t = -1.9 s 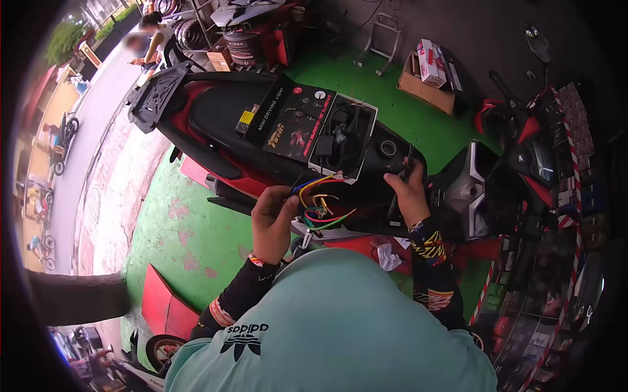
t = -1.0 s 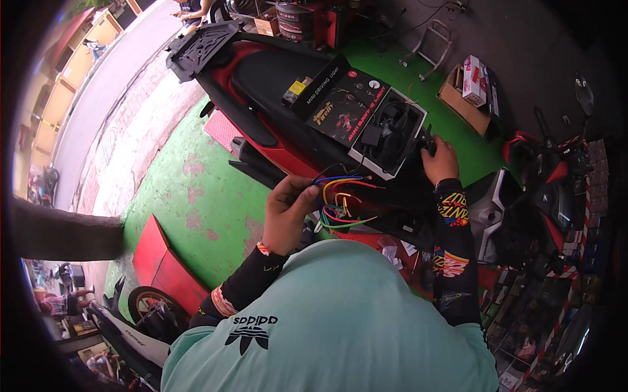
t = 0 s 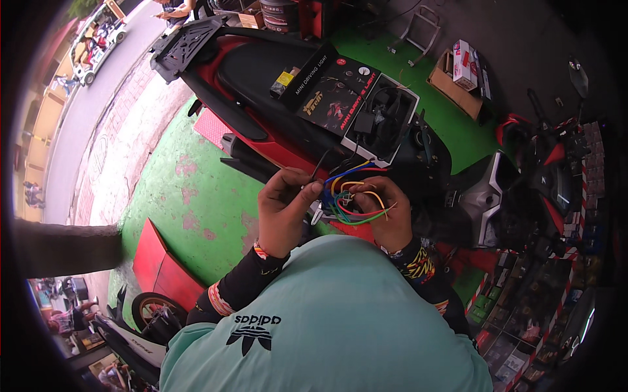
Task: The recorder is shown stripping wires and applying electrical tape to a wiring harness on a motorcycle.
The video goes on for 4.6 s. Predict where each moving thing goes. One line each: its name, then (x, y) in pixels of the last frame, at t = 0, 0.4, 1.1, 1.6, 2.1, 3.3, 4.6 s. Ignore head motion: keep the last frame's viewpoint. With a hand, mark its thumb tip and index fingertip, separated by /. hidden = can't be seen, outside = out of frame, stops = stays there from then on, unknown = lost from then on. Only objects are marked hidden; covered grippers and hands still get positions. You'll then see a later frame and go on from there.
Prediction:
multicolored wiring harness with relay: (342, 198) (343, 201) (351, 199) (357, 201) (357, 199) (349, 197) (349, 196)
left hand: (316, 187)/(311, 183) (325, 197)/(313, 189) (334, 202)/(314, 200) (341, 215)/(323, 205) (343, 208)/(334, 191) (337, 198)/(331, 192) (336, 200)/(329, 193)
right hand: (356, 196)/(358, 188) (363, 197)/(364, 191) (375, 185)/(372, 182) (374, 183)/(374, 181) (376, 184)/(376, 182) (366, 207)/(360, 202) (349, 203)/(359, 199)

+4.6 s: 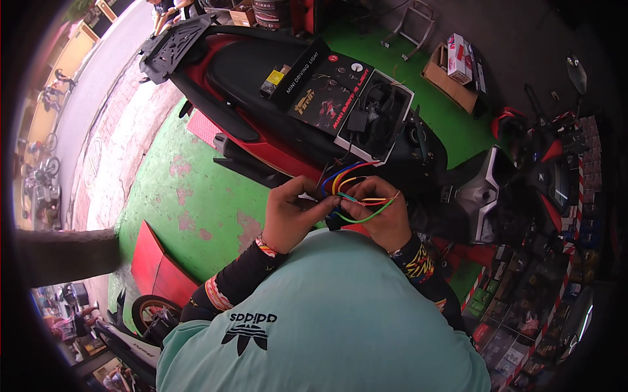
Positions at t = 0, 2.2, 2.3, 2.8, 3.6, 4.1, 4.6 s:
multicolored wiring harness with relay: (342, 198) (343, 199) (342, 200) (349, 209) (349, 201) (350, 204) (340, 201)
left hand: (330, 202)/(322, 195) (332, 202)/(348, 189) (332, 203)/(344, 195) (342, 226)/(357, 213) (349, 214)/(350, 192) (350, 208)/(354, 197) (331, 190)/(336, 182)
right hand: (342, 205)/(353, 201) (353, 211)/(347, 200) (351, 218)/(345, 206) (363, 210)/(355, 199) (361, 199)/(360, 191) (359, 201)/(365, 187) (356, 205)/(359, 191)

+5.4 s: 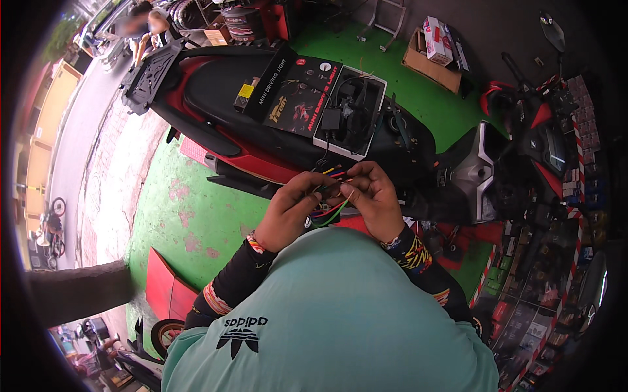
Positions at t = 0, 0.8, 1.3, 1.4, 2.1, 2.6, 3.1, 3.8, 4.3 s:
multicolored wiring harness with relay: (329, 198) (337, 194) (346, 197) (346, 197) (351, 202) (351, 205) (349, 196) stops
left hand: (317, 196)/(330, 183) (335, 196)/(336, 182) (338, 200)/(344, 190) (336, 202)/(343, 193) (345, 206)/(348, 193) (342, 204)/(353, 194) (340, 195)/(349, 185) (345, 200)/(348, 189) (340, 202)/(349, 190)
right hand: (343, 190)/(345, 175) (346, 189)/(346, 191) (356, 188)/(350, 196) (358, 188)/(349, 197) (359, 211)/(367, 194) (361, 202)/(356, 198) (375, 191)/(368, 197) (359, 202)/(371, 185) (360, 198)/(356, 199)

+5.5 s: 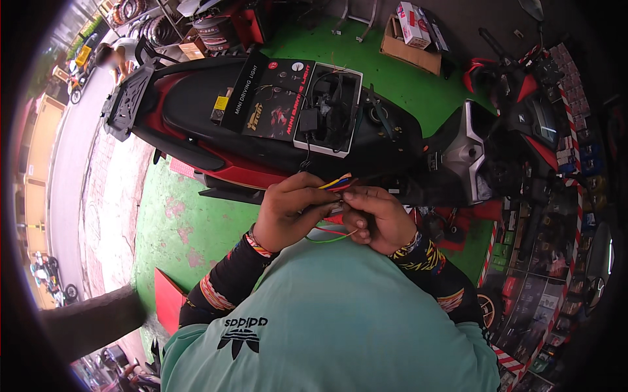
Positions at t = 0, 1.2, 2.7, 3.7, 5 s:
multicolored wiring harness with relay: (335, 206) (332, 200) (326, 199) (347, 206) (408, 286)
left hand: (328, 208)/(334, 198) (326, 200)/(329, 189) (326, 203)/(325, 163) (337, 206)/(336, 154) (407, 268)/(408, 267)
right hand: (349, 195)/(341, 203) (348, 200)/(351, 183) (358, 193)/(358, 194) (362, 204)/(363, 198) (424, 304)/(424, 300)

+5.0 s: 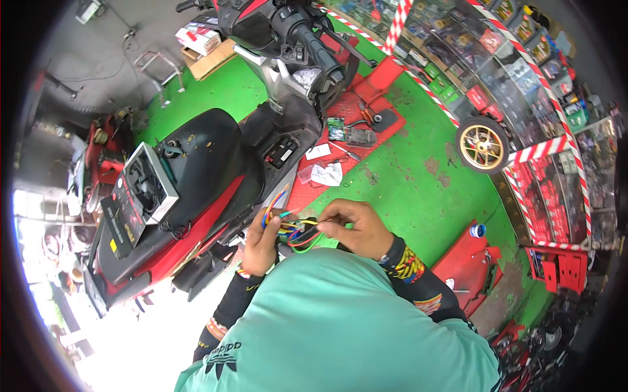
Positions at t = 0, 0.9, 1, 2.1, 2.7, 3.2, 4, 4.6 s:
multicolored wiring harness with relay: (294, 228) (447, 195) (461, 189) (470, 161) (396, 164) (348, 167) (331, 168) (340, 160)
coil of green-black wire: hidden hidden hidden hidden (340, 116) (340, 116) (326, 137) (338, 150)
left hand: (279, 216)/(288, 211) (424, 185)/(422, 180) (430, 171)/(427, 167) (469, 167)/(456, 162) (383, 169)/(383, 175) (340, 170)/(340, 173) (335, 174)/(326, 173) (338, 155)/(333, 152)
right hand: (324, 228)/(325, 224) (450, 216)/(451, 212) (457, 207)/(458, 203) (471, 156)/(472, 162) (399, 163)/(397, 166) (354, 148)/(354, 150) (326, 142)/(326, 135) (344, 156)/(342, 150)

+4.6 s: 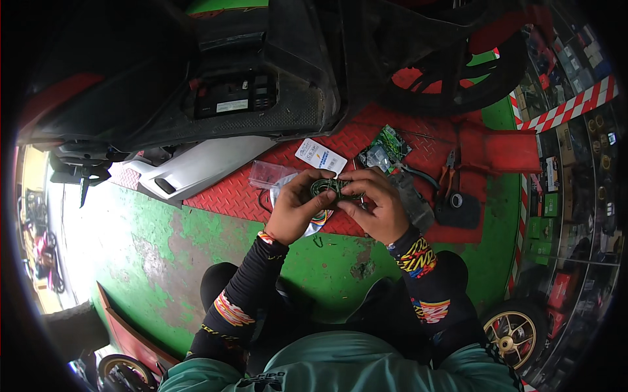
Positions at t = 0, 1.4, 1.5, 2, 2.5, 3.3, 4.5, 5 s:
coil of green-black wire: (328, 188) (326, 192) (327, 193) (325, 196) (319, 196) (305, 195) (354, 175) (322, 180)
left hand: (331, 194)/(331, 177) (327, 208)/(321, 165) (329, 207)/(320, 161) (331, 213)/(327, 169) (324, 207)/(320, 165) (304, 201)/(310, 182) (314, 175)/(316, 179) (296, 190)/(309, 176)
right hand: (342, 209)/(349, 192) (336, 220)/(338, 189) (335, 219)/(338, 187) (340, 205)/(337, 185) (350, 190)/(354, 182) (421, 149)/(419, 151) (375, 169)/(372, 164) (408, 150)/(407, 147)

